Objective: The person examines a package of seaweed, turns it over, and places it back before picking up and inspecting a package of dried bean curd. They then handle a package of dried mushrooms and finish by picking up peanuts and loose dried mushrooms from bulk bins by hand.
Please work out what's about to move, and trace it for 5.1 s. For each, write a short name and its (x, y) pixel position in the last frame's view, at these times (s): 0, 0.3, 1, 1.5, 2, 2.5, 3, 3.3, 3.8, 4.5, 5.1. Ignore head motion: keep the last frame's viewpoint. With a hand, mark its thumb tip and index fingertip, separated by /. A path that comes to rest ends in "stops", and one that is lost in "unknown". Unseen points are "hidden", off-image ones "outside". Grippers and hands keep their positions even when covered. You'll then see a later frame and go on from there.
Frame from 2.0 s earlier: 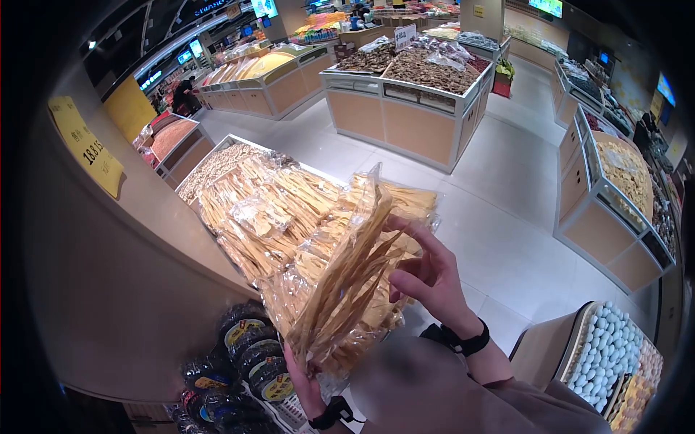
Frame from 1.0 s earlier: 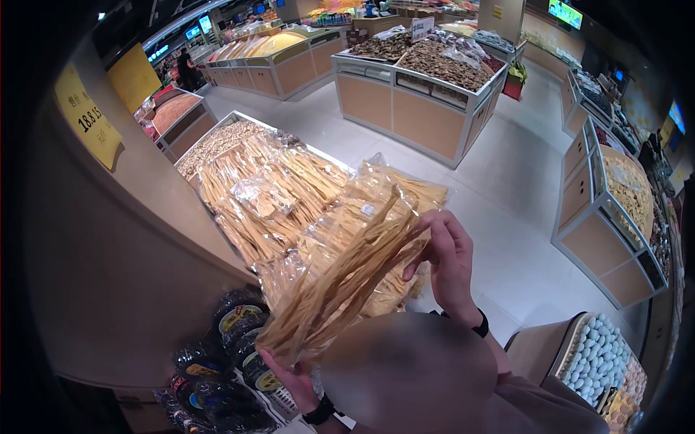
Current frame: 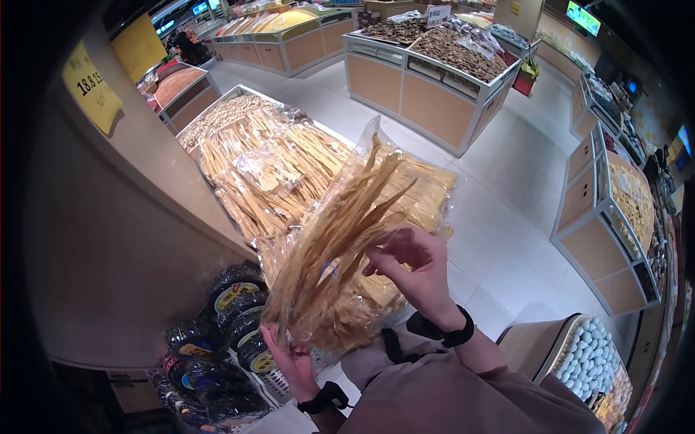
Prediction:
clear bag of dried bean curd sticks: (331, 250) (296, 228) (241, 280) (266, 254) (341, 225) (357, 250) (305, 280) (304, 280) (326, 268) stops
left hand: (261, 330)/(275, 324) (274, 329)/(288, 329) (342, 342)/(361, 340) (342, 342)/(356, 348) (316, 331)/(332, 317) (349, 361)/(318, 314) (348, 319)/(329, 305) (350, 319)/(321, 302) (388, 252)/(351, 251) (435, 189)/(410, 192) (435, 135)/(407, 138)
right hand: (374, 256)/(370, 235) (339, 299)/(327, 261) (368, 372)/(322, 248) (333, 348)/(319, 253) (351, 339)/(358, 214) (358, 229)/(373, 202) (337, 304)/(333, 277) (347, 303)/(338, 282) (449, 206)/(441, 198) (505, 143)/(495, 138) (470, 88)/(460, 86)

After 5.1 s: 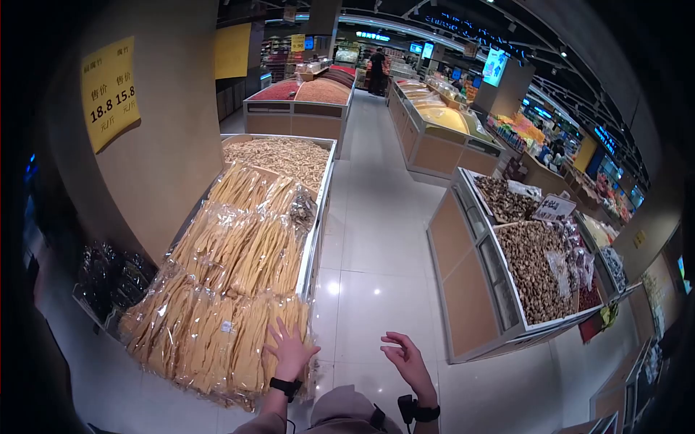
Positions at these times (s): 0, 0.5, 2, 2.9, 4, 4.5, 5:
left hand: (320, 348)/(294, 324) (301, 352)/(275, 334) (285, 242)/(268, 237) (260, 246)/(250, 238) (258, 247)/(252, 242) (292, 208)/(288, 205) (313, 217)/(301, 225)
right hand: (385, 349)/(386, 335) (315, 322)/(308, 314) (298, 215)/(290, 214) (280, 213)/(276, 211) (278, 194)/(274, 201) (305, 185)/(302, 182) (311, 199)/(305, 191)

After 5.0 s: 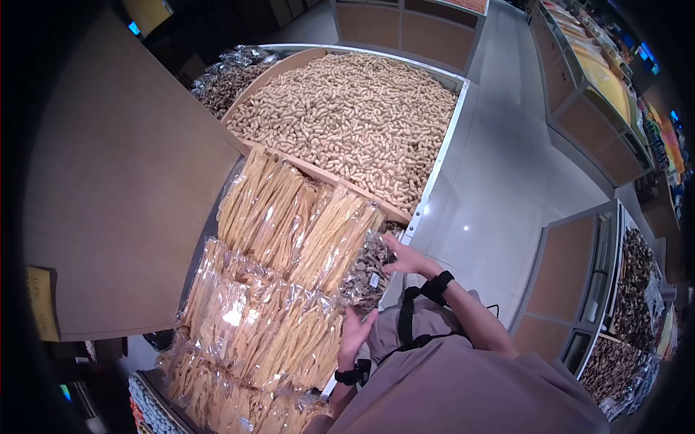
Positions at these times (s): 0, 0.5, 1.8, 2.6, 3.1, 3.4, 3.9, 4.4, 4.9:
clear labeled bag of dried mushrooms: (367, 276) (368, 266) (527, 117) (519, 50) (513, 19) (504, 15) outside outside outside
left hand: (375, 312)/(358, 302) (372, 300)/(348, 297) (514, 127)/(496, 111) (514, 53)/(492, 47) (513, 24)/(493, 18) (505, 18)/(483, 12) outside outside outside
right hand: (383, 272)/(381, 236) (386, 271)/(378, 239) (542, 124)/(540, 124) (542, 59)/(539, 62) (524, 24)/(521, 23) (513, 19)/(509, 19) outside outside outside

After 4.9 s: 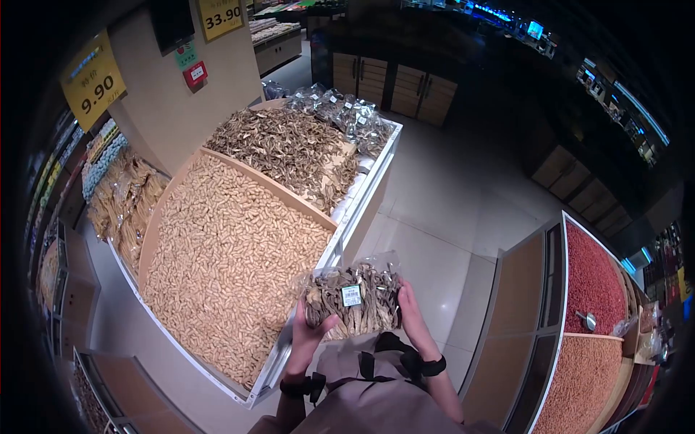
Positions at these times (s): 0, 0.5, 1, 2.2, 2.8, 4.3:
clear labeled bag of dried mushrooms: (353, 297) (438, 241) (455, 202) (444, 122) (419, 102) (355, 70)
left hand: (339, 318)/(319, 289) (441, 241)/(417, 224) (461, 183)/(442, 174) (438, 106)/(434, 109) (419, 87)/(408, 90) (361, 50)/(350, 50)
right hand: (400, 288)/(395, 277) (486, 221)/(474, 221) (490, 184)/(486, 187) (461, 98)/(459, 97) (431, 76)/(427, 78) (366, 54)/(353, 53)

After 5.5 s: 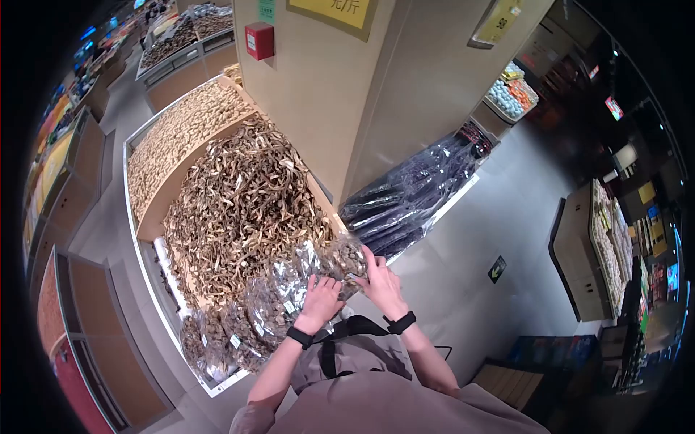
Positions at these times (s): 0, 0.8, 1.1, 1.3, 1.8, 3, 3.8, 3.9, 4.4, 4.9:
left hand: (343, 303)/(338, 285) (355, 300)/(350, 282) (339, 317)/(330, 300) (299, 343)/(280, 328) outside (133, 420)/(133, 415) (85, 313)/(87, 309) (85, 304)/(87, 300) (86, 258)/(87, 253) (91, 209)/(96, 206)
right hand: (358, 281)/(368, 248) (348, 261)/(351, 239) (350, 273)/(353, 248) (334, 292)/(332, 269) (258, 347)/(260, 326) (172, 352)/(180, 342) (146, 329)/(156, 326) (147, 327)/(157, 324) (123, 247)/(132, 244) (118, 201)/(128, 200)

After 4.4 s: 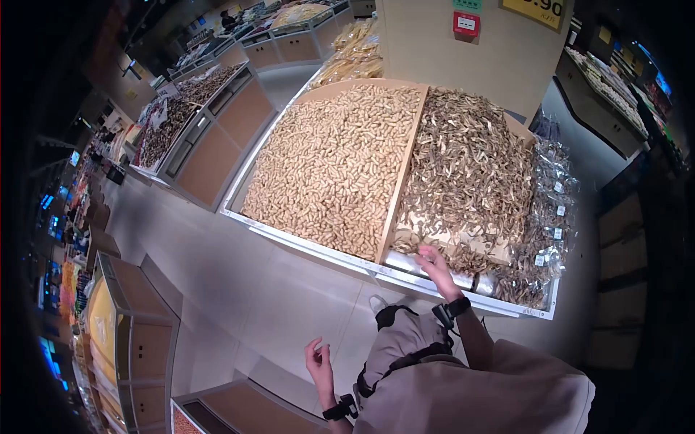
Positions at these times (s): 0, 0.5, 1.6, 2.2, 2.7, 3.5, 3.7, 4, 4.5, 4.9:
handful of peanuts in shells: hidden hidden hidden (300, 219) (302, 212) (303, 193) (301, 182) (299, 175) stops
left hand: (325, 346)/(321, 339) (277, 283)/(274, 277) (236, 219)/(242, 219) (288, 198)/(295, 209) (294, 188)/(304, 202) (296, 175)/(306, 182) (295, 168)/(305, 175) (292, 163)/(302, 167) (288, 156)/(301, 159) (286, 150)/(302, 155)
right hand: (418, 258)/(421, 248) (340, 231)/(346, 225) (311, 210)/(326, 213) (322, 201)/(325, 209) (317, 193)/(323, 202) (315, 180)/(311, 183) (312, 168)/(308, 169) (313, 165)/(306, 166) stops

